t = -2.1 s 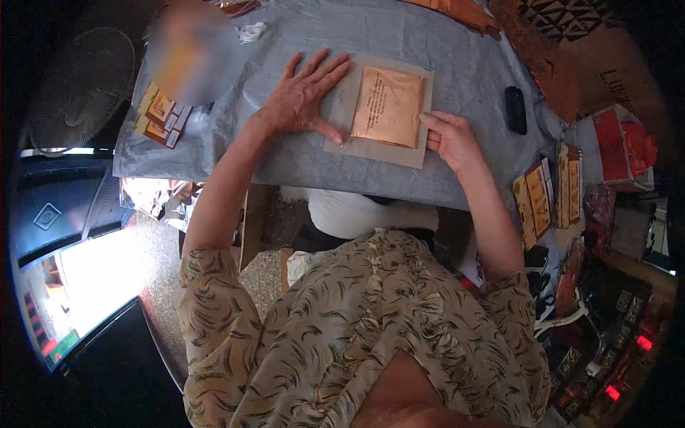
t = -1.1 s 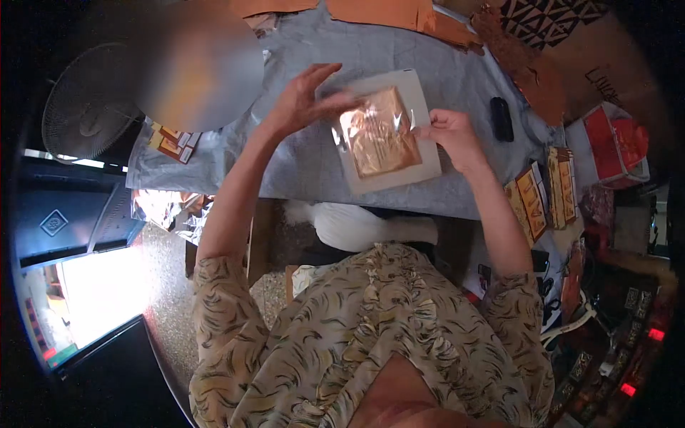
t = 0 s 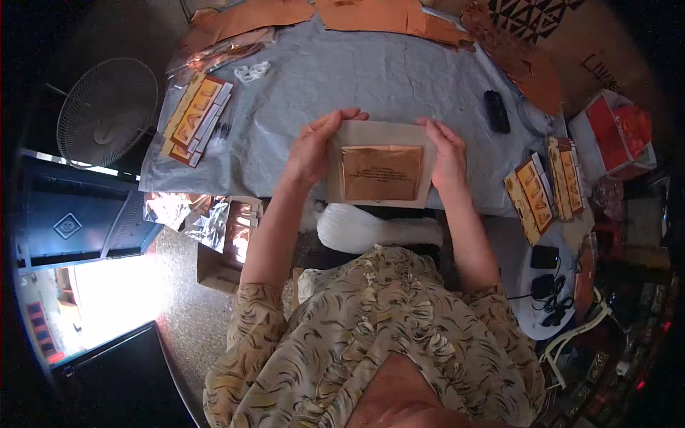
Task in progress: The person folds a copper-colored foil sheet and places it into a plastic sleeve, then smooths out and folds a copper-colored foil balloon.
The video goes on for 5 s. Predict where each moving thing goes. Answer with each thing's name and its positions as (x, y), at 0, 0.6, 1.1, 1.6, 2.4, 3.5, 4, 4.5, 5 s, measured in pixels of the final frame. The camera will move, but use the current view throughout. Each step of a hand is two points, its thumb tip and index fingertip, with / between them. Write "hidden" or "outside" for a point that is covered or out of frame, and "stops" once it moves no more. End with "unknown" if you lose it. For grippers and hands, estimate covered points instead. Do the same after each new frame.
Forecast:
clear plastic sleeve with folded copper foil: (381, 169) (407, 192) (432, 193) (381, 144) (389, 141) (381, 140) (383, 146) (379, 139) (382, 144)
left hand: (338, 112)/(358, 112) (403, 151)/(414, 143) (408, 144)/(418, 145) (343, 90)/(350, 87) (363, 140)/(368, 111) (370, 185)/(331, 130) unknown
right hand: (430, 124)/(420, 122) (422, 148)/(423, 136) (487, 131)/(484, 132) (475, 244)/(470, 245) (464, 280)/(469, 271) (383, 100)/(388, 100) (385, 105)/(397, 112) (371, 144)/(373, 116) (412, 122)/(419, 98)

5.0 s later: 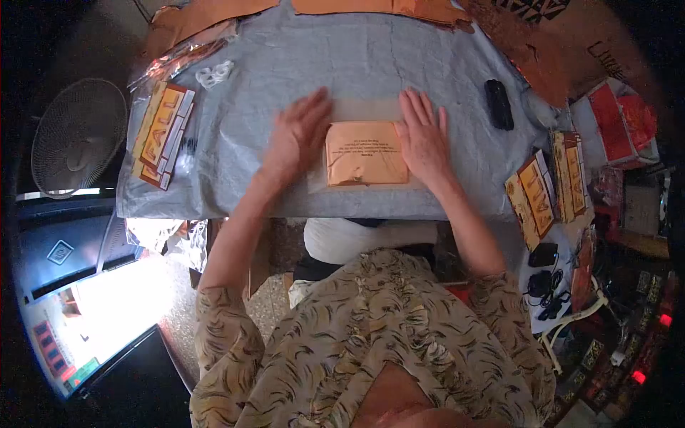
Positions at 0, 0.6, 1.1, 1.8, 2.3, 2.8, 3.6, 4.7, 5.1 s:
clear plastic sleeve with folded copper foil: (366, 150) (365, 151) (365, 150) (362, 152) (364, 151) (363, 163) (238, 275) hidden hidden
left hand: (331, 126)/(331, 98) (325, 104)/(332, 92) (315, 113)/(331, 102) (311, 124)/(332, 105) (312, 115)/(322, 99) (362, 118)/(342, 112) (221, 294)/(228, 295) (394, 180)/(399, 175) (524, 83)/(528, 80)
right hand: (402, 121)/(409, 92) (411, 105)/(401, 74) (417, 108)/(410, 101) (327, 136)/(353, 97) (393, 130)/(419, 98) (412, 110)/(409, 102) (289, 236)/(285, 232) (518, 200)/(511, 187) (555, 188)/(551, 181)

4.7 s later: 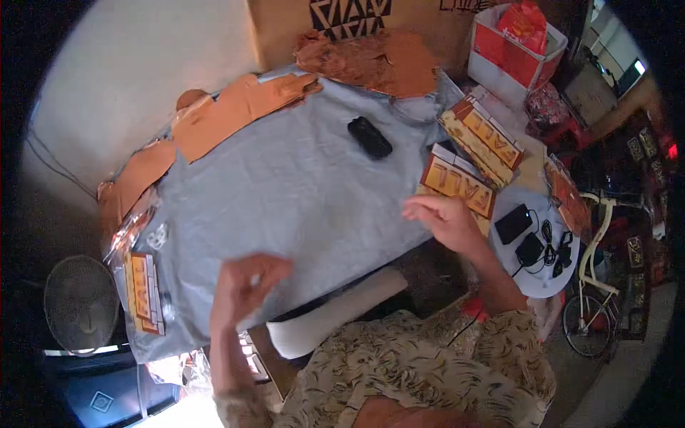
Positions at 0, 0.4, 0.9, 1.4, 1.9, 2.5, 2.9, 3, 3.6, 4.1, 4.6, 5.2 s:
copper foil letter A balloon: (369, 62) (369, 62) (386, 62) (374, 39) (275, 27) (243, 256) (250, 255) (253, 250) (235, 251) (190, 250) (164, 242) (164, 242)
left hand: (281, 274)/(284, 268) (377, 101)/(380, 95) (395, 77)/(381, 73) (377, 45)/(364, 43) outside (239, 296)/(238, 282) (232, 301)/(221, 279) (234, 295)/(220, 274) (232, 260)/(217, 238) (151, 182)/(150, 178) (152, 183)/(150, 179) (135, 177)/(134, 172)
right hand: (415, 215)/(404, 208) (449, 175)/(444, 171) (449, 143)/(443, 137) (384, 76)/(384, 62) (374, 79)/(376, 61) (275, 179)/(257, 164) (282, 233)/(262, 205) (287, 224)/(268, 193) (267, 179)/(260, 153) (199, 212)/(180, 193) (161, 175)/(149, 160) (145, 167)/(142, 162)

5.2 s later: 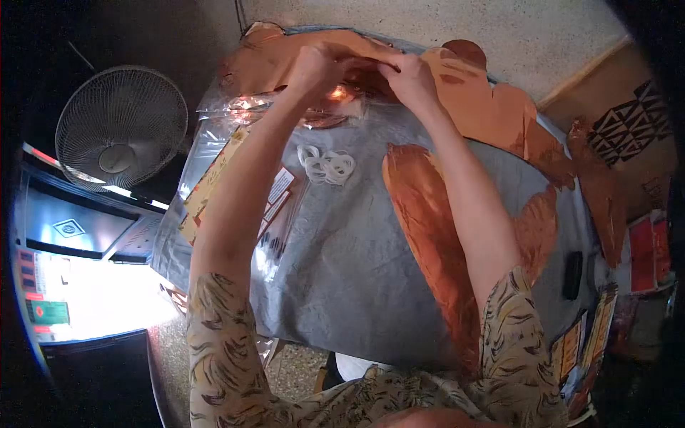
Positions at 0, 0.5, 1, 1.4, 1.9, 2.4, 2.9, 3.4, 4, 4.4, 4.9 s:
copper foil letter A balloon: (441, 257) (441, 257) (441, 257) (462, 279) (464, 297) (420, 319) (403, 213) (405, 287) (388, 190) stops
copper foil letter balloon: (332, 51) (334, 50) (319, 45) (318, 55) (501, 200) (480, 287) (470, 296) (460, 298) (472, 305) (468, 317) (463, 330)
left hand: (354, 60)/(356, 53) (331, 79)/(348, 68) (375, 72)/(371, 49) (433, 224)/(443, 196) (419, 220)/(432, 189) (417, 254)/(427, 224) (425, 279)/(421, 236) (426, 278)/(418, 232) (467, 279)/(482, 241) (469, 283)/(480, 241) (439, 288)/(449, 247)
right hand: (379, 65)/(376, 54) (374, 59)/(375, 54) (375, 61)/(377, 51) (398, 60)/(391, 47) (533, 283)/(536, 262) (480, 323)/(498, 288) (477, 286)/(493, 254) (472, 277)/(488, 243) (472, 280)/(489, 246) (471, 285)/(490, 250) (471, 286)/(488, 252)

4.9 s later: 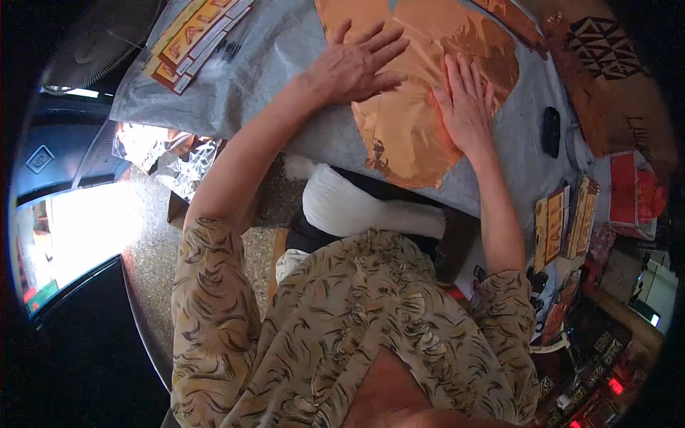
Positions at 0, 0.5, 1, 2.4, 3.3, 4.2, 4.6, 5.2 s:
copper foil letter balloon: (426, 91) (466, 72) (532, 80) (532, 80) hidden hidden hidden hidden
copper foil letter balloon with valve tab: outside outside outside (531, 1) (449, 75) (430, 86) (430, 83) (434, 79)
left hand: (398, 81)/(405, 39) (412, 63)/(420, 32) (502, 19)/(500, 17) (524, 4)/(541, 7) (398, 46)/(403, 35) (399, 43)/(401, 31) (393, 37)/(396, 20) (392, 28)/(387, 14)
right hand: (434, 88)/(450, 56) (442, 89)/(459, 57) (521, 67)/(530, 50) (570, 33)/(590, 15) (464, 132)/(460, 117) (427, 95)/(438, 62) (427, 98)/(436, 64) (420, 100)/(433, 65)

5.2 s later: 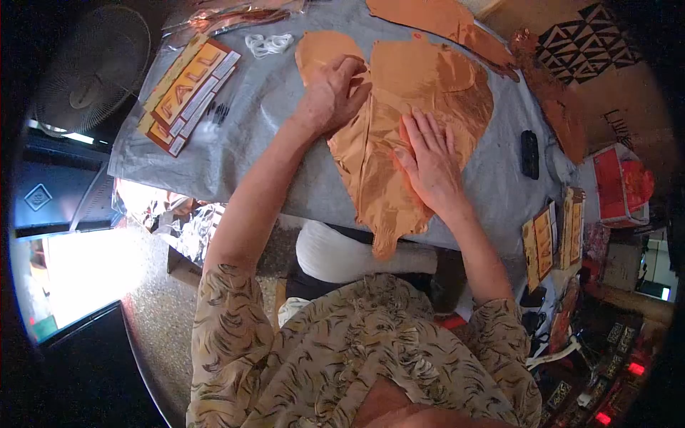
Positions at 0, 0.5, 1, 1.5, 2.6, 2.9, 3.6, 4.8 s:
copper foil letter A balloon: (323, 49) (323, 49) (323, 49) (328, 68) (395, 82) (399, 82) (404, 85) (410, 95)
copper foil letter balloon with valve tab: (412, 128) (411, 130) (413, 134) (413, 135) (424, 136) (424, 133) (423, 139) (414, 144)
left hand: (368, 84)/(363, 69) (379, 101)/(370, 76) (374, 97)/(372, 77) (349, 113)/(311, 103) (372, 99)/(376, 70) (377, 105)/(384, 75) (380, 114)/(395, 84) (393, 141)/(397, 88)
right hand: (400, 152)/(410, 115) (400, 153)/(410, 116) (398, 155)/(410, 117) (398, 154)/(410, 118) (398, 153)/(412, 118) (397, 153)/(412, 118) (397, 153)/(410, 121) (391, 198)/(387, 167)

